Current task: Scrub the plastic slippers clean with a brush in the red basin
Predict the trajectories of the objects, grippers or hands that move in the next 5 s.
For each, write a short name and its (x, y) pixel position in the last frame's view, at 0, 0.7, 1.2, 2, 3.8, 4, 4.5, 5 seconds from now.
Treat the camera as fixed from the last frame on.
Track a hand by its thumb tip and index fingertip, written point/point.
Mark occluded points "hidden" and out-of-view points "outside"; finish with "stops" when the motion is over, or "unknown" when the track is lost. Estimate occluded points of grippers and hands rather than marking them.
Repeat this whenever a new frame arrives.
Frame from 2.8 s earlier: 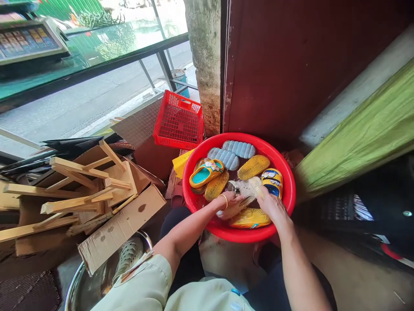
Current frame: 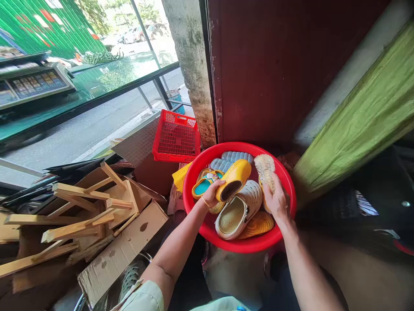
scrub brush with blue handle: (267, 175) (256, 175) (253, 189) (256, 184) (248, 199) (254, 189) (244, 190) hidden
left hand: (226, 183)/(233, 183) (228, 179)/(242, 184) (223, 177)/(234, 178) (222, 176)/(233, 177) (231, 181)/(227, 173) (234, 188)/(229, 177) (234, 195)/(231, 183) (234, 198)/(229, 176)
right hand: (263, 185)/(269, 172) (257, 186)/(260, 174) (254, 202)/(255, 187) (257, 198)/(256, 185) (253, 205)/(250, 193) (257, 199)/(257, 186) (248, 197)/(248, 186) unknown

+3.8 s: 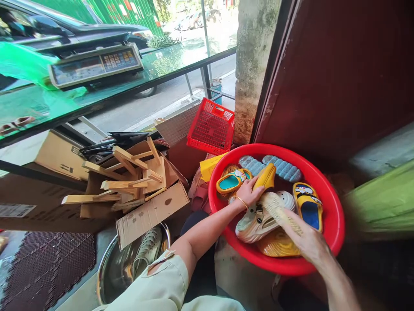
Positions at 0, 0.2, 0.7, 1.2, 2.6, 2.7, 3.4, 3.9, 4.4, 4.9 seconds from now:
scrub brush with blue handle: (278, 213) (289, 204) (274, 201) hidden (286, 209) (284, 211) (300, 199) (281, 196) stops
small yellow clog: (265, 179) (264, 183) (261, 191) (273, 190) (272, 195) (271, 196) (268, 192) (265, 194) (258, 193) (258, 193)
yellow slipper with teal insole: (233, 181) (233, 181) (233, 181) (233, 181) (233, 181) (233, 181) (233, 181) (233, 181) (241, 181) (239, 187)
left hand: (263, 187)/(259, 178) (263, 195)/(259, 182) (260, 202)/(258, 188) (263, 207)/(262, 181) (273, 208)/(267, 183) (272, 206)/(265, 182) (273, 202)/(267, 184) (267, 204)/(270, 190) (250, 188)/(247, 177) (250, 191)/(247, 181)
right hand: (284, 222)/(282, 208) (291, 216)/(293, 203) (278, 211)/(280, 199) unknown

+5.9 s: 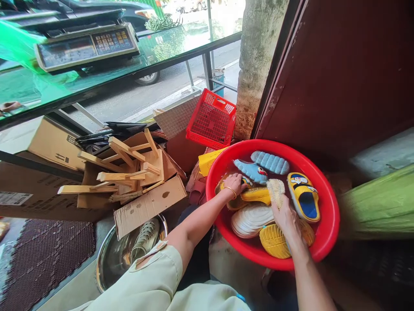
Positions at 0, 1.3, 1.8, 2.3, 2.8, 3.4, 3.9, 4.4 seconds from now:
scrub brush with blue handle: (277, 194) (302, 218) (289, 209) (311, 213) (295, 215) (289, 207) (285, 200) (277, 199)
yellow slipper with teal insole: (237, 184) (237, 175) stops
light blue child's slipper: (251, 171) (269, 206) (266, 214) (272, 205) (262, 205) (264, 206) (268, 208) (261, 198)
left hand: (247, 185)/(242, 181) (261, 195)/(253, 200) (266, 201)/(265, 205) (266, 203)/(263, 194) (60, 94)/(87, 91) (263, 195)/(263, 200) (262, 188)/(276, 197) (250, 176)/(266, 184)
right hand: (274, 204)/(280, 195) (291, 220)/(311, 208) (279, 213)/(295, 203) (295, 219)/(322, 213) (288, 223)/(309, 212) unknown

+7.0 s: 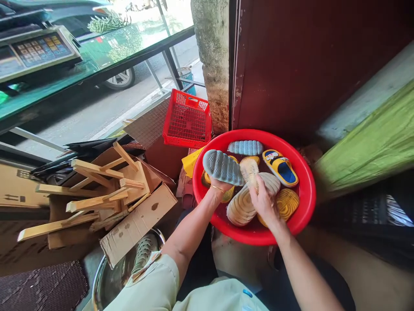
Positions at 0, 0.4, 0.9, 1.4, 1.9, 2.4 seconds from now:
scrub brush with blue handle: (250, 174) (281, 179) (266, 177) (261, 181) (261, 180) (275, 172)
light blue child's slipper: (245, 148) (245, 148) (249, 146) (247, 149) (253, 141) (247, 178)
right hand: (254, 188)/(257, 175) (277, 185)/(283, 176) (271, 190)/(272, 177) (264, 192)/(263, 182) (265, 192)/(263, 181) (272, 190)/(277, 175)

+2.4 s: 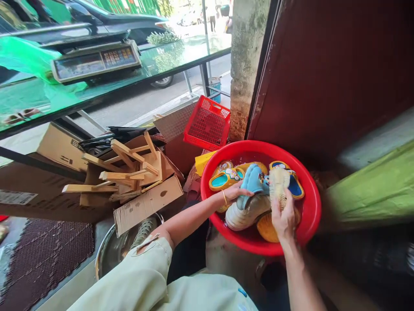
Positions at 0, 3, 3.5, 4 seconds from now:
scrub brush with blue handle: (279, 186) (263, 191) (276, 193) (279, 183)
light blue child's slipper: (251, 185) (241, 189) (248, 191) (246, 188)
left hand: (252, 193)/(256, 178) (245, 195)/(247, 186) (245, 193)/(245, 183) (244, 193)/(246, 195)
right hand: (273, 201)/(281, 189) (260, 203)/(265, 192) (276, 203)/(282, 194) (273, 198)/(281, 188)

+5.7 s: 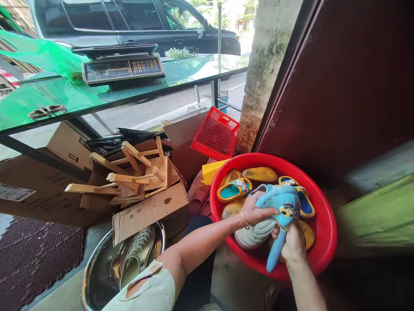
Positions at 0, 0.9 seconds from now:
scrub brush with blue handle: (284, 232) (285, 212)
light blue child's slipper: (279, 203) (252, 180)
left hand: (280, 213)/(270, 198) (243, 198)/(244, 187)

